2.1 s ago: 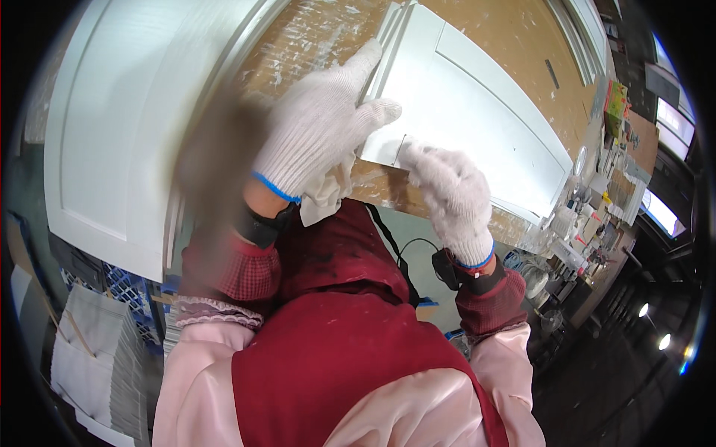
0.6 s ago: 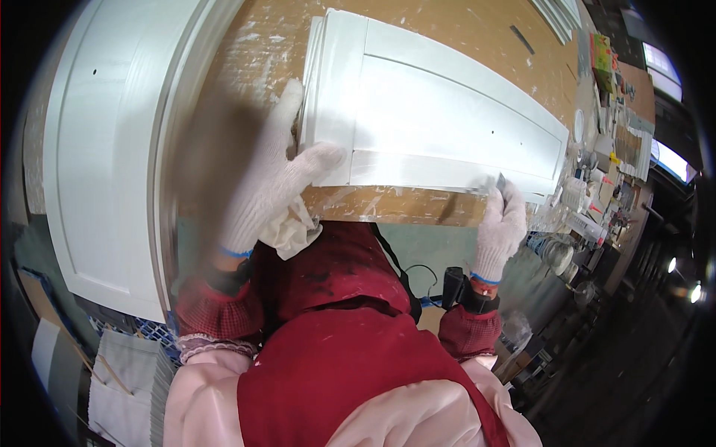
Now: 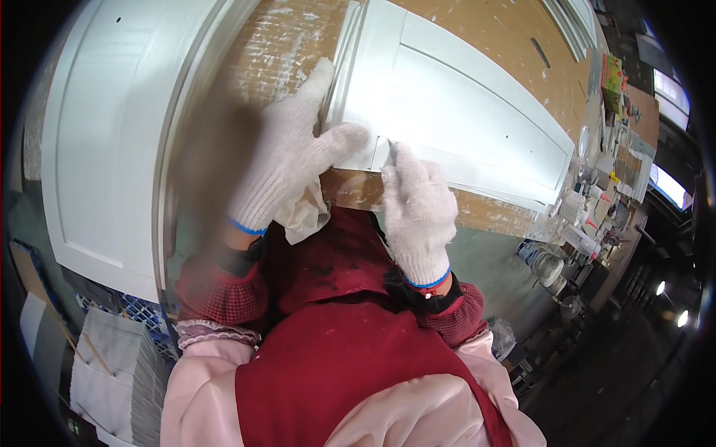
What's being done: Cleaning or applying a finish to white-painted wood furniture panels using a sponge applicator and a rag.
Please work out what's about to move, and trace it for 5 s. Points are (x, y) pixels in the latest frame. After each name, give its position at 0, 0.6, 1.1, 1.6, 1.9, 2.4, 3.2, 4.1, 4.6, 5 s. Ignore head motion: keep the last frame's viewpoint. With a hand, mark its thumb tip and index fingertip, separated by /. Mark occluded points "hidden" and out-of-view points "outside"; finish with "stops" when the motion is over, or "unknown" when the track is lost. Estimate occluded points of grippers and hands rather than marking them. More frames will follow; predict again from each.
off-white rag: (304, 212) (307, 212) (306, 213) (304, 212) (306, 211) (310, 208) (314, 212) (313, 207) stops
small gray scraper blade: (393, 150) (403, 149) (393, 150) (369, 152) (361, 154) (425, 148) (422, 149) (451, 159) (465, 164) (372, 169)
left hand: (348, 129)/(323, 77) (362, 138)/(325, 69) (362, 136)/(323, 76) (362, 133)/(323, 68) (361, 134)/(321, 74) (332, 141)/(308, 71) (338, 143)/(307, 77) (334, 140)/(308, 81) (348, 146)/(311, 102) (354, 137)/(315, 82)
right hand: (385, 175)/(394, 141) (398, 167)/(407, 138) (388, 165)/(396, 139) (367, 174)/(372, 143) (359, 178)/(363, 151) (420, 164)/(427, 142) (437, 167)/(423, 141) (440, 130)/(433, 114) (466, 188)/(467, 159) (375, 198)/(371, 162)

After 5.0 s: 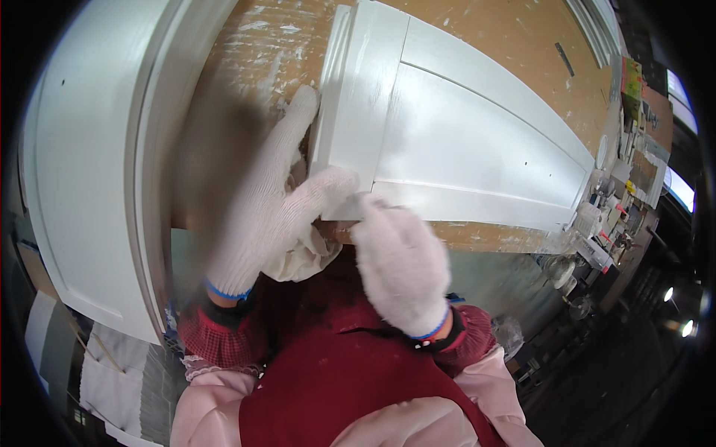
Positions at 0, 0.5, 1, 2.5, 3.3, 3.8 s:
narrow white cabinet panel: (479, 143) (486, 141) (486, 134) (480, 129) stops
off-white rag: (302, 253) (301, 254) (301, 237) (299, 224) stops
small gray scraper blade: (367, 202) (389, 170) (378, 173) (370, 159) (367, 169) (373, 155)
left hand: (341, 176)/(300, 103) (346, 160)/(305, 93) (348, 151)/(303, 79) (338, 139)/(308, 87) (329, 135)/(306, 101) (335, 139)/(312, 107)
right hand: (370, 234)/(365, 196) (410, 212)/(397, 186) (409, 189)/(377, 165) (398, 174)/(370, 152) (399, 178)/(364, 161) (404, 177)/(372, 153)

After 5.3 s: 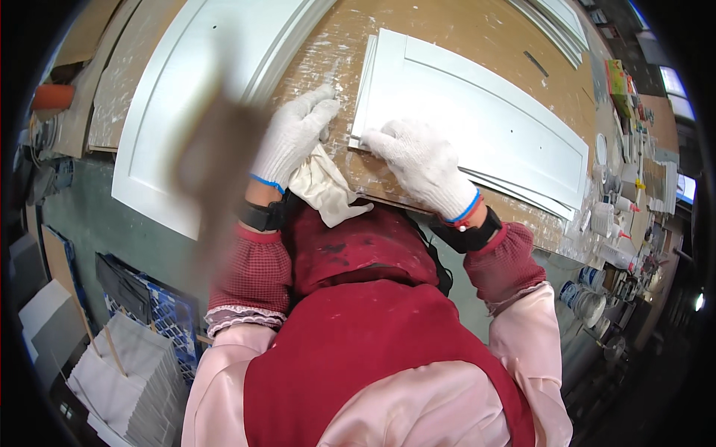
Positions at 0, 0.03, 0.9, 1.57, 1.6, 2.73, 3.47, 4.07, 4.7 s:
narrow white cabinet panel: (478, 120) (478, 120) (478, 120) (478, 120) (478, 120) (523, 143) (517, 146) (446, 153) (431, 158)
off-white rag: (327, 188) (326, 189) (325, 196) (320, 191) (321, 192) (354, 198) (331, 194) (334, 197) (321, 202)
small gray scraper blade: hidden hidden hidden hidden hidden hidden (562, 216) (572, 156) (574, 155)
left hand: (334, 103)/(332, 99) (332, 104)/(331, 103) (331, 117)/(326, 104) (330, 110)/(326, 100) (331, 109)/(327, 100) (386, 116)/(342, 87) (346, 92)/(308, 93) (333, 85)/(301, 87) (318, 86)/(288, 86)
right hand: (394, 144)/(371, 128) (391, 148)/(367, 134) (398, 171)/(377, 153) (382, 186)/(371, 178) (385, 182)/(376, 174) (561, 208)/(562, 205) (562, 222)/(563, 215) (575, 161)/(573, 156) (578, 159)/(578, 151)

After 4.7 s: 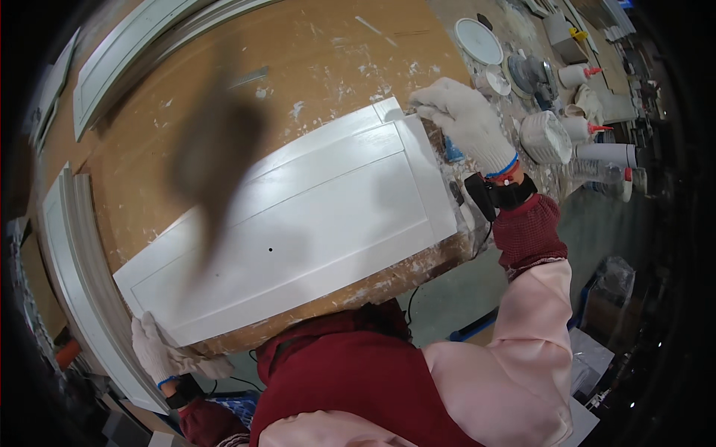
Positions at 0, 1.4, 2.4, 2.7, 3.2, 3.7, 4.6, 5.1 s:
narrow white cabinet panel: (280, 237) (287, 243) (290, 244) (290, 242) (292, 241) (289, 240) (291, 244) (239, 268)
small gray scraper blade: (412, 107) (429, 142) (434, 140) (429, 142) (437, 142) (432, 142) (442, 113) hidden
right hand: (424, 108)/(416, 94) (431, 152)/(433, 146) (432, 148)/(438, 151) (430, 150)/(435, 154) (434, 149)/(438, 151) (433, 148)/(436, 147) (437, 121)/(442, 116) (441, 125)/(438, 114)

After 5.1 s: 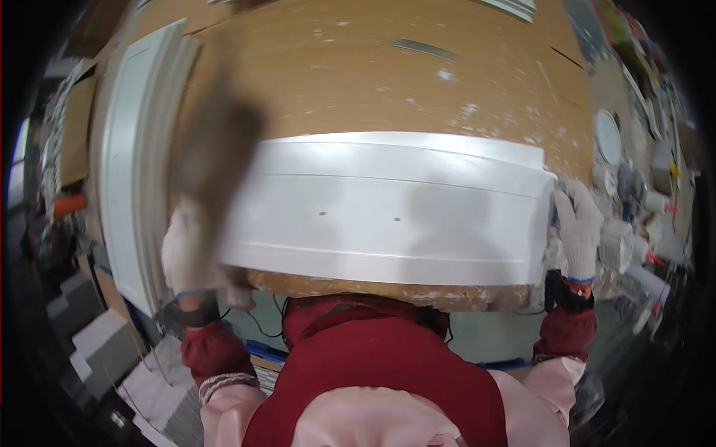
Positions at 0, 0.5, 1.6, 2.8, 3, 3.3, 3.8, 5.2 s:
narrow white cabinet panel: (375, 221) (369, 190) (313, 218) (327, 199) (323, 202) (313, 210) (311, 215) (406, 201)
off-white rag: (235, 288) (238, 280) (224, 301) (225, 301) (218, 294) (216, 288) (217, 287) (301, 346)
small gray scraper blade: hidden hidden hidden hidden hidden (386, 247) hidden (505, 295)
left hand: (200, 217)/(189, 216) (219, 220)/(190, 205) (229, 252)/(206, 221) (227, 251)/(205, 221) (219, 253)/(202, 224) (214, 254)/(200, 228) (216, 257)/(203, 232) (332, 301)/(327, 252)
right hand: (563, 195)/(563, 184) (494, 165)/(505, 158) (222, 153)/(225, 151) (282, 232)/(276, 224) (345, 232)/(334, 216) (425, 263)/(411, 242) (276, 260)/(270, 247) (497, 282)/(502, 276)

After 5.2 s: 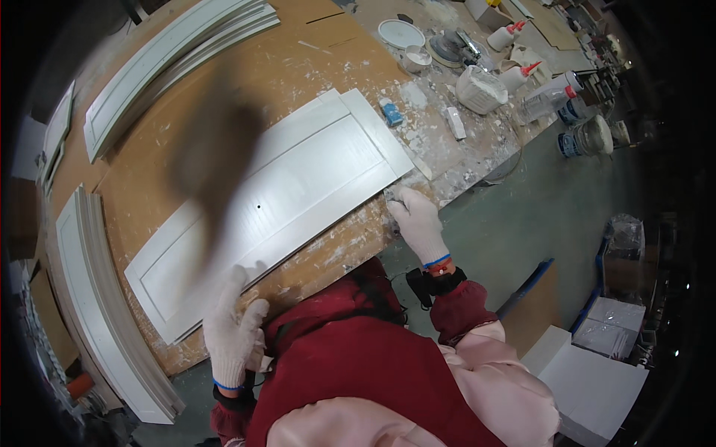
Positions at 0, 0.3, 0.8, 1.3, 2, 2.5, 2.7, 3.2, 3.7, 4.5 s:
off-white rag: (264, 360) (246, 328) (250, 318) stops
small gray scraper blade: (392, 201) (404, 210) (409, 196) stops
blue sponge applicator: (390, 112) (390, 112) (390, 112) (395, 104) (421, 52) (421, 52) (436, 58) (458, 111) (439, 121) (393, 147)
left hand: (258, 305)/(232, 273) (302, 263)/(279, 221) (298, 255)/(276, 217) (298, 256)/(277, 222) (296, 261)/(281, 224) (295, 261)/(280, 225) (297, 262)/(281, 225) (293, 258)/(276, 225) (295, 259)/(279, 222) (302, 254)/(282, 218)
right hand: (391, 203)/(393, 196) (403, 207)/(410, 198) (408, 166)/(410, 143) (395, 113)/(397, 100) (423, 50)/(425, 46) (425, 50)/(427, 49) (445, 55)/(445, 54) (462, 109)/(461, 98) (460, 106)/(459, 96) (406, 147)/(401, 137)

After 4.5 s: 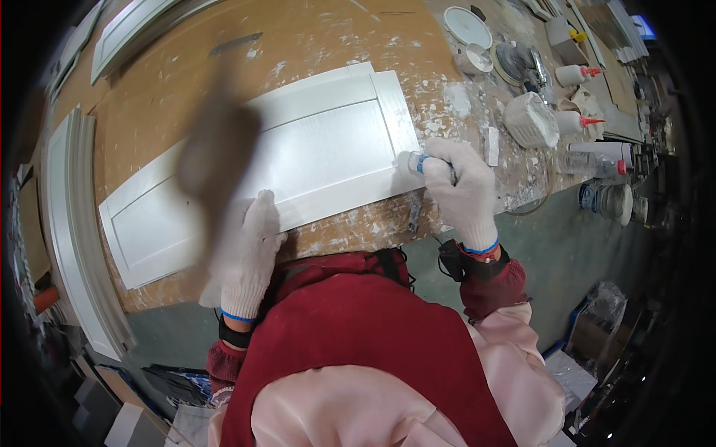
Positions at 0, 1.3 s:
right hand: (431, 163)/(430, 149) (411, 162)/(409, 148)

